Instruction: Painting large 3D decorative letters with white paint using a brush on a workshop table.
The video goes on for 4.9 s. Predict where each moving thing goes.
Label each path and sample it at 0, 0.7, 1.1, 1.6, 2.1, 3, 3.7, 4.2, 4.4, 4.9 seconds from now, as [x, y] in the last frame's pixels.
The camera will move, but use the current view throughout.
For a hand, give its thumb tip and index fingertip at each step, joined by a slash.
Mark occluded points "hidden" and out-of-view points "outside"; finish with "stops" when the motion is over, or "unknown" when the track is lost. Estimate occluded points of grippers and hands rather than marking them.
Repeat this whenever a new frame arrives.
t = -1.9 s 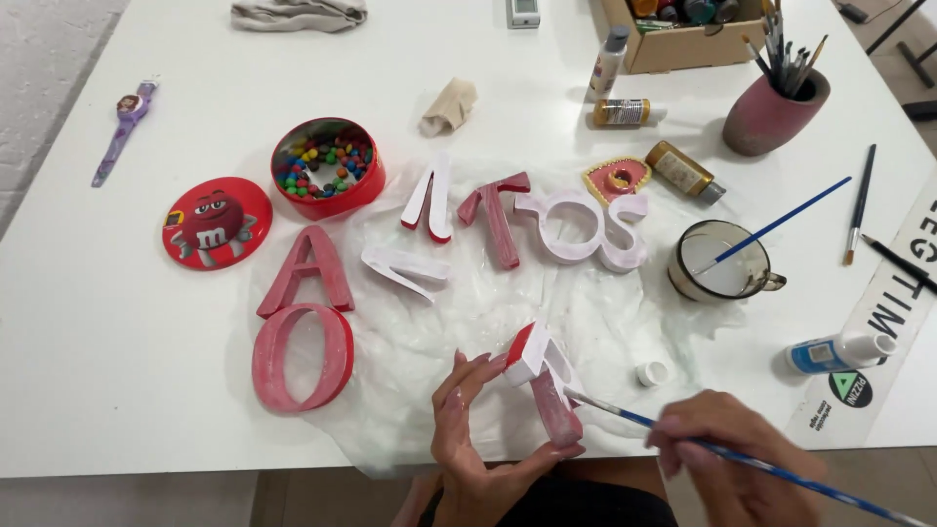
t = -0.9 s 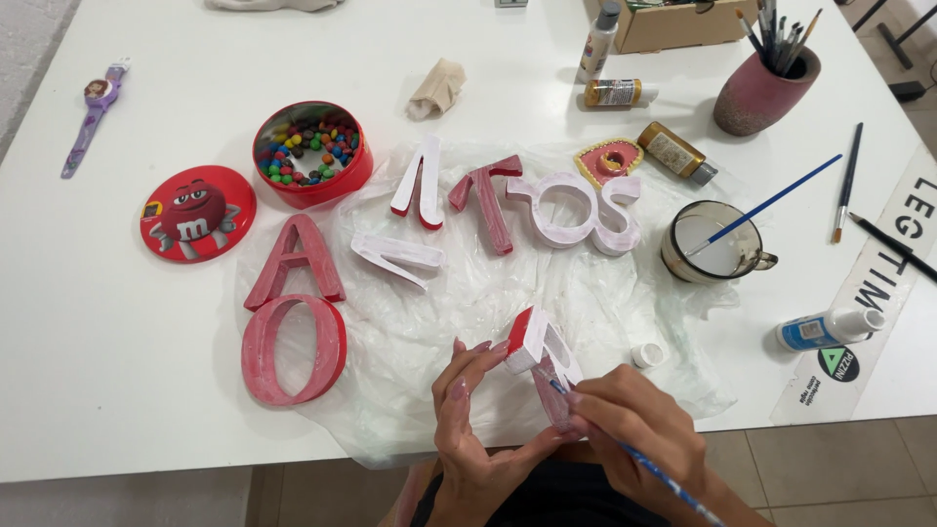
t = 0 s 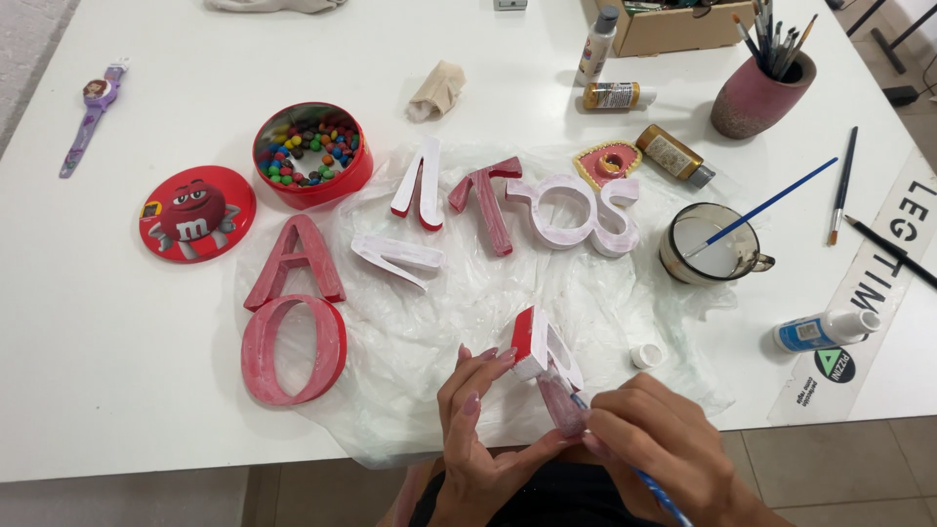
red and white 3D letter R: [548, 362] [561, 349] [562, 347] [561, 348] [537, 356] [566, 344] [565, 336] stops
blue paintbrush with white-smeared handle: [632, 467] [738, 360] [744, 360] [766, 357] [754, 347] [682, 442] [650, 450] [681, 451] [674, 445] [696, 432]
left hand: [573, 421]/[474, 397] [581, 413]/[510, 408] [585, 415]/[513, 407] [585, 411]/[526, 409] [536, 404]/[513, 365] [595, 402]/[546, 406] [594, 398]/[545, 394] [594, 396]/[544, 390] [595, 400]/[544, 388] [595, 397]/[529, 376]
right hand: [585, 429]/[583, 420] [697, 347]/[697, 357] [705, 344]/[695, 356] [721, 343]/[711, 357] [702, 343]/[699, 354] [636, 417]/[619, 403] [606, 428]/[594, 400] [617, 418]/[606, 398] [621, 410]/[606, 396] [630, 387]/[617, 377]

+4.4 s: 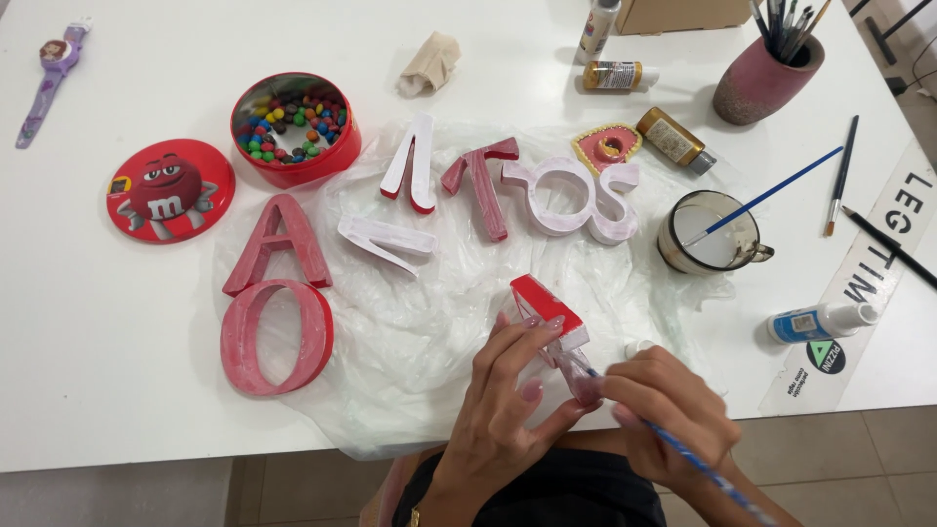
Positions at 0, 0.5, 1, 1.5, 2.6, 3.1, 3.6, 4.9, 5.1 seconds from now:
blue paintbrush with white-smeared handle: [672, 441] [695, 428] [677, 430] [680, 438] [686, 473] [694, 443] [744, 462] [769, 383] [752, 408]
left hand: [591, 393]/[540, 384] [590, 390]/[524, 371] [591, 390]/[523, 369] [585, 396]/[526, 368] [591, 392]/[537, 370] [593, 390]/[534, 367] [597, 386]/[536, 364] [593, 385]/[530, 366] [591, 384]/[530, 369]
right hand: [618, 404]/[602, 388] [628, 380]/[613, 369] [611, 383]/[599, 370] [609, 388]/[596, 375] [626, 439]/[613, 421] [627, 405]/[613, 386] [656, 413]/[630, 399] [708, 368]/[674, 372] [697, 382]/[662, 384]

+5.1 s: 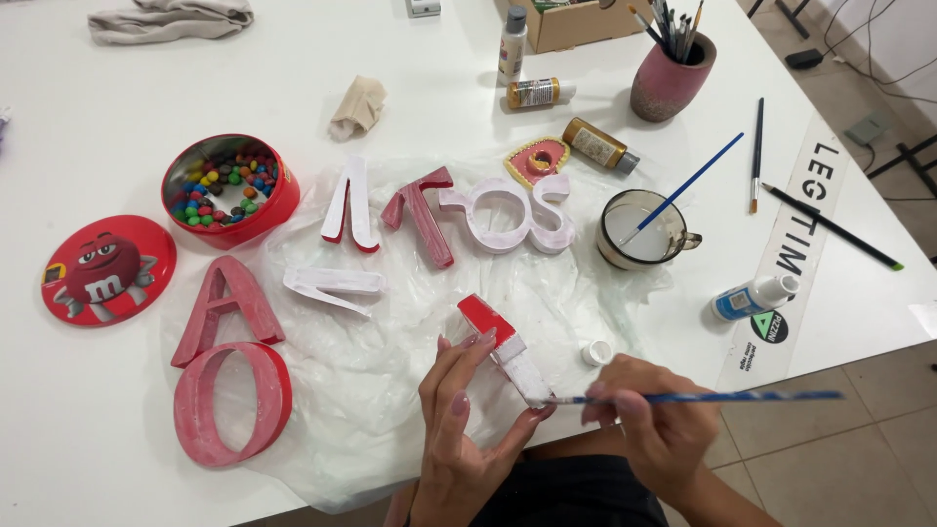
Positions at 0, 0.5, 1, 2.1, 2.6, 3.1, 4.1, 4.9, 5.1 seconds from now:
red and white 3D letter R: [505, 346] [506, 347] [504, 347] [501, 347] [495, 347] [488, 351] [493, 344] [483, 343] [478, 348]
blue paintbrush with white-smeared handle: [685, 398] [672, 347] [668, 328] [648, 315] [637, 346] [695, 354] [707, 407] [702, 398] [650, 435]
left hand: [541, 398]/[462, 399] [544, 398]/[462, 399] [542, 398]/[463, 400] [543, 398]/[457, 397] [539, 393]/[446, 396] [531, 397]/[420, 396] [531, 393]/[416, 398] [514, 402]/[390, 408] [508, 409]/[378, 414]
right hand: [632, 382]/[605, 388] [616, 347]/[592, 363] [612, 330]/[586, 348] [598, 313]/[576, 325] [587, 337]/[568, 336] [644, 347]/[615, 344] [630, 405]/[598, 405] [631, 394]/[601, 389] [582, 410]/[561, 392]

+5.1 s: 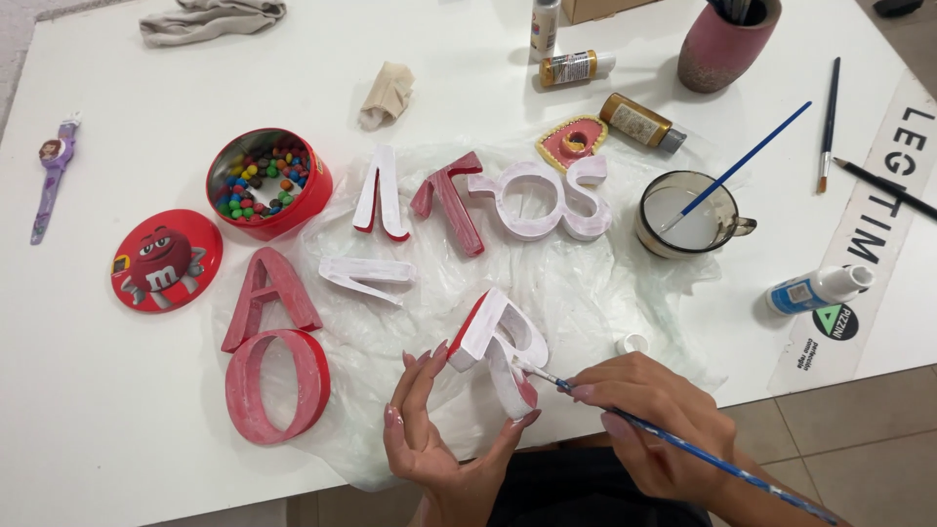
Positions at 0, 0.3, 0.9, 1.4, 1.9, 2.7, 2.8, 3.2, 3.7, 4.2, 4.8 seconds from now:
red and white 3D letter R: [499, 344] [500, 341] [500, 342] [497, 347] [497, 347] [479, 348] stops
blue paintbrush with white-smeared handle: [681, 444] [731, 454] [680, 448] [667, 479] [668, 485] [612, 447] [604, 465] [632, 444] [602, 345] [598, 335] [621, 385]
left hand: [532, 405]/[396, 410] [532, 403]/[398, 413] [531, 404]/[400, 412] [531, 411]/[398, 417] [531, 410]/[397, 419] [496, 409]/[370, 420] [492, 414]/[370, 424] [493, 410]/[372, 425] [500, 412]/[372, 423] stops
right hand: [607, 414]/[585, 393] [634, 424]/[603, 409] [604, 421]/[580, 410] [631, 461]/[606, 456] [604, 454]/[585, 446] [550, 410]/[534, 405] [566, 445]/[546, 439] [574, 421]/[554, 410] [569, 353]/[554, 375] [569, 343]/[555, 366] [564, 380]/[539, 373]

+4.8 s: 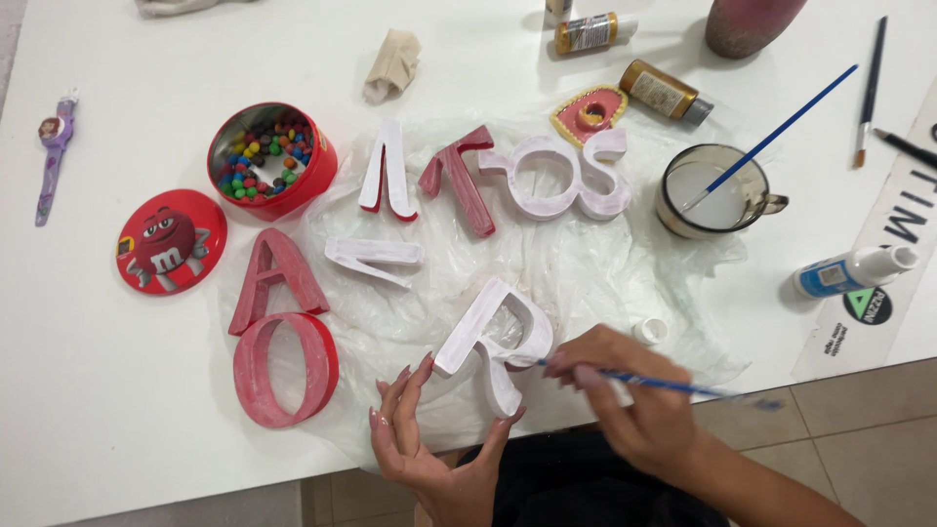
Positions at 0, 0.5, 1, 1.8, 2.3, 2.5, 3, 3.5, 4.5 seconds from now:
red and white 3D letter R: [493, 338] [478, 337] [471, 336] [497, 336] [494, 338] [494, 339] [494, 340] [494, 339] [476, 312]
blue paintbrush with white-smeared handle: [644, 381] [628, 400] [699, 416] [646, 432] [610, 388] [625, 384] [626, 416] [652, 411] [807, 407]
right hand: [583, 374]/[556, 365] [577, 385]/[560, 391] [637, 404]/[603, 399] [580, 404]/[564, 396] [558, 367]/[535, 357] [573, 366]/[551, 371] [566, 397]/[543, 397] [593, 398]/[563, 394] [837, 401]/[778, 393]

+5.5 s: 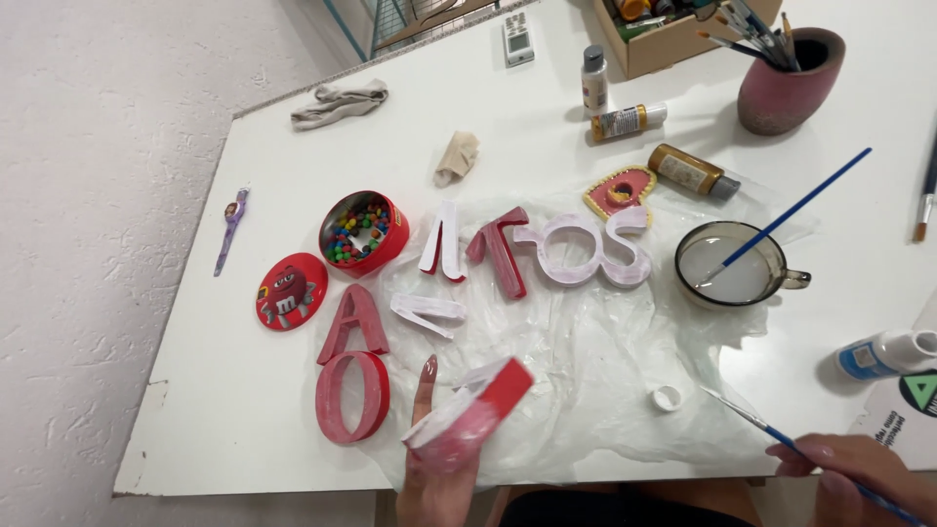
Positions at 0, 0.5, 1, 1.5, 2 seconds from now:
red and white 3D letter R: [468, 413] [406, 439] [529, 374] [519, 355] [519, 355]
blue paintbrush with white-smeared handle: [795, 449] [788, 436] [869, 447] [832, 455] [764, 460]
left hand: [412, 459]/[432, 360] [402, 457]/[483, 364] [506, 428]/[417, 365] [656, 432]/[615, 384] [675, 396]/[660, 375]
right hand: [832, 458]/[804, 439] [833, 455]/[800, 435] [807, 413]/[776, 403] [751, 424]/[746, 416] [705, 420]/[707, 418]

